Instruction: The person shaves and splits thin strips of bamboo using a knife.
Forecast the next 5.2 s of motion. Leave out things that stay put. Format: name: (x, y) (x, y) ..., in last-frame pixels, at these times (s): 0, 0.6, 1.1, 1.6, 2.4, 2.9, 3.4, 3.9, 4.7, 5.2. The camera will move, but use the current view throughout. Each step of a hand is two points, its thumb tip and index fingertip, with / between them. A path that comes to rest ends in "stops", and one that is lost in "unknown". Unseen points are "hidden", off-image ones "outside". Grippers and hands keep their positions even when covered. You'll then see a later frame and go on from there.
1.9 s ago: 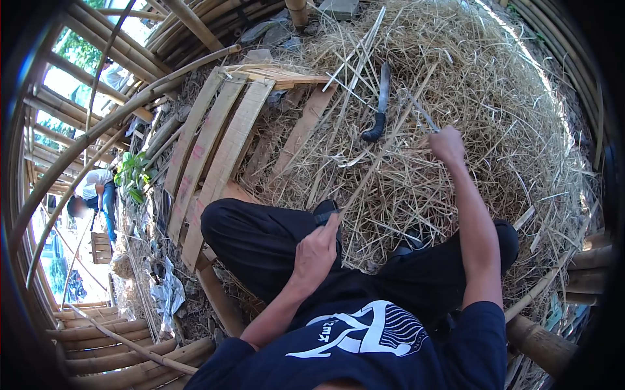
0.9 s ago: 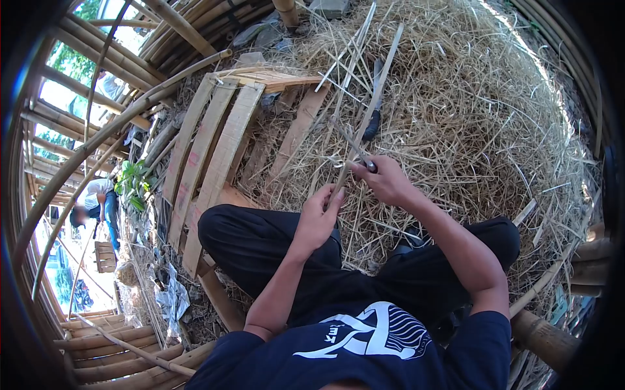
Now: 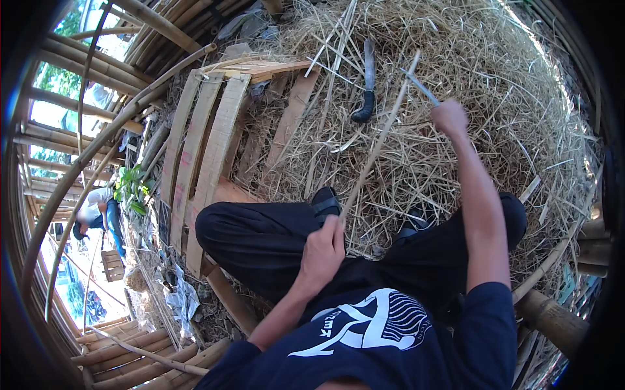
straight knife with shiny blade: (431, 97) (346, 151) (344, 173) (419, 103) (325, 182) (318, 189) (326, 188) (400, 105) (336, 150) (416, 101)
long thin bamboo strip: (359, 183) (332, 161) (333, 167) (336, 190) (313, 157) (312, 161) (317, 170) (348, 196) (312, 171) (337, 185)
left hand: (342, 224)/(337, 226) (325, 187)/(319, 197) (325, 192)/(319, 200) (309, 247)/(305, 251) (299, 205)/(306, 187) (300, 196)/(312, 204) (309, 201)/(319, 211) (320, 252)/(331, 262) (294, 222)/(301, 229) (304, 250)/(308, 258)
right hand: (436, 110)/(441, 113) (361, 162)/(369, 162) (359, 173)/(366, 171) (428, 114)/(436, 116) (328, 188)/(332, 189) (326, 193)/(331, 196) (340, 189)/(345, 186) (407, 117)/(414, 120) (344, 155)/(352, 156) (415, 109)/(418, 116)

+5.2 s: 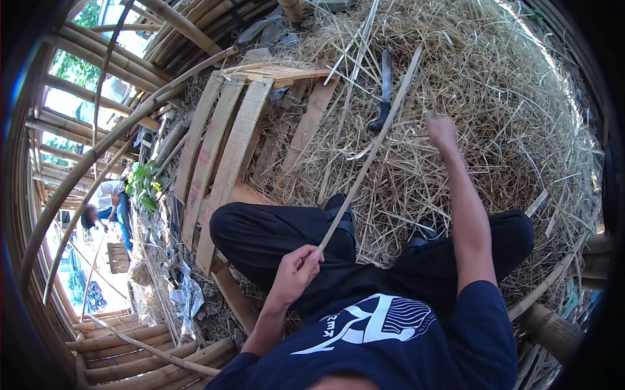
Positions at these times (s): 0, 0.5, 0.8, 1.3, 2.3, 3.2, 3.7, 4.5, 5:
straight knife with shiny blade: (431, 113) (375, 123) (364, 132) (355, 172) (411, 131) (412, 118) (377, 160) (405, 140) (414, 141)
long thin bamboo strip: (353, 189) (347, 172) (344, 168) (349, 160) (364, 208) (364, 192) (351, 179) (351, 220) (350, 221)
left hand: (318, 251)/(322, 259) (326, 232)/(331, 237) (338, 195)/(346, 194) (341, 179)/(350, 179) (350, 240)/(357, 243) (354, 211)/(362, 212) (357, 174)/(360, 174) (349, 230)/(350, 218) (346, 235)/(346, 223)
right hand: (429, 121)/(432, 128) (354, 127)/(362, 144) (344, 138)/(356, 158) (370, 178)/(372, 178) (420, 143)/(424, 145) (385, 122)/(387, 132) (389, 167)/(395, 168) (415, 149)/(421, 151) (427, 146)/(432, 146)

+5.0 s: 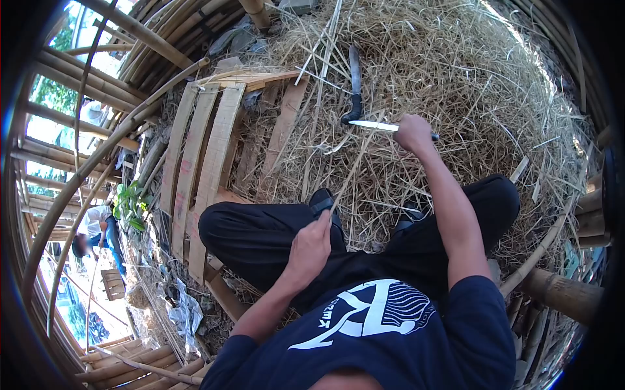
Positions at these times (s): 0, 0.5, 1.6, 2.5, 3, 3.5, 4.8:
straight knife with shiny blade: (387, 127) (338, 161) (377, 134) (337, 170) (336, 168) (334, 166) (344, 155)
long thin bamboo strip: (333, 209) (310, 188) (323, 217) (325, 180) (334, 216) (310, 192) (316, 198)
left hand: (331, 223)/(330, 212) (313, 191)/(315, 186) (320, 237)/(322, 231) (325, 185)/(332, 178) (328, 231)/(335, 223) (312, 192)/(316, 174) (317, 208)/(321, 191)
right hand: (400, 130)/(405, 129) (349, 167)/(356, 169) (389, 142)/(394, 141) (350, 176)/(356, 178) (405, 136)/(409, 139) (343, 169)/(350, 171) (357, 160)/(363, 162)

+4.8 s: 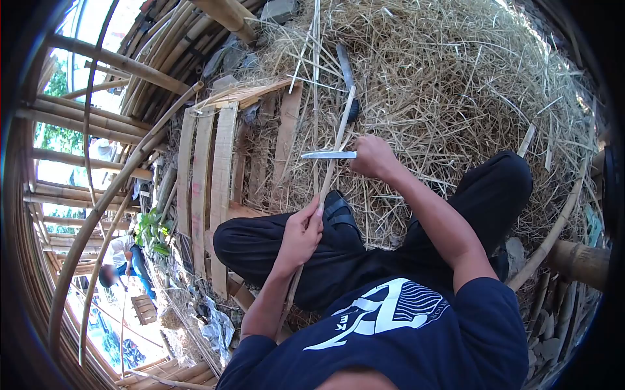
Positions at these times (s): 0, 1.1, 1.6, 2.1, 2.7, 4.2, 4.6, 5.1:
straight knife with shiny blade: (344, 155) (367, 106) (356, 155) (380, 123) (356, 135) (337, 170) (340, 167) (375, 113)
long thin bamboo strip: (320, 203) (331, 196) (335, 175) (353, 198) (313, 202) (308, 204) (316, 185) (323, 198)
left hand: (322, 212)/(324, 195) (337, 185)/(344, 174) (344, 165)/(349, 163) (360, 187)/(365, 185) (321, 201)/(319, 184) (311, 193)/(321, 191) (324, 175)/(334, 178) (329, 190)/(339, 191)
right hand: (357, 157)/(364, 159) (344, 110)/(353, 132) (372, 162)/(378, 159) (392, 129)/(399, 126) (363, 144)/(368, 146) (349, 173)/(354, 173) (351, 165)/(357, 164) (387, 118)/(393, 119)

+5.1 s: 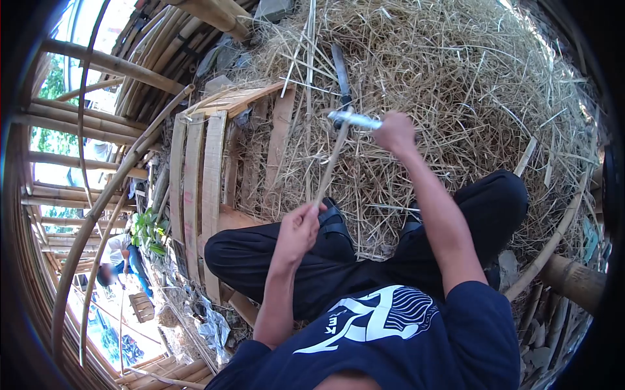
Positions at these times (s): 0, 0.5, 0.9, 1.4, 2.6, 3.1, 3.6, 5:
straight knife with shiny blade: (368, 122) (319, 156) (330, 164) (384, 104) (414, 75) (315, 184) (325, 188) (333, 167)
long thin bamboo strip: (311, 216) (283, 211) (291, 222) (273, 243) (308, 221) (295, 202) (310, 202) (307, 212)
left hand: (316, 208)/(326, 209) (287, 198)/(291, 194) (309, 199)/(306, 192) (277, 232)/(278, 225) (292, 263)/(300, 262) (297, 205)/(300, 196) (310, 211)/(309, 204) (305, 240)/(306, 222)
right hand: (381, 128)/(387, 128) (328, 162)/(333, 164) (343, 168)/(349, 168) (368, 115)/(371, 124) (382, 73)/(384, 85) (327, 188)/(333, 187) (336, 187)/(343, 183) (344, 170)/(349, 166)

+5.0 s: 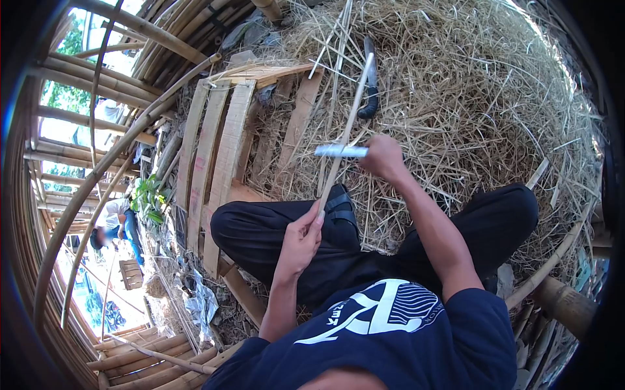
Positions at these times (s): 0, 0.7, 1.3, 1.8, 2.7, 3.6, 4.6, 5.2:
straight knife with shiny blade: (354, 152) (343, 152) (364, 112) (401, 99) (329, 174) (334, 180) (336, 160) (338, 176)
long thin bamboo strip: (327, 190) (312, 192) (315, 185) (345, 185) (322, 166) (329, 171) (308, 174) (328, 170)
left hand: (322, 218)/(324, 201) (306, 213)/(305, 199) (312, 210)/(314, 201) (330, 219)/(340, 222) (324, 182)/(325, 183) (329, 191)/(327, 187) (307, 182)/(317, 176) (328, 187)/(333, 192)
right hand: (366, 157)/(370, 154) (352, 158)/(358, 160) (347, 117)/(346, 143) (380, 96)/(376, 117) (341, 180)/(349, 181) (345, 181)/(356, 179) (342, 166)/(347, 168) (351, 176)/(359, 174)

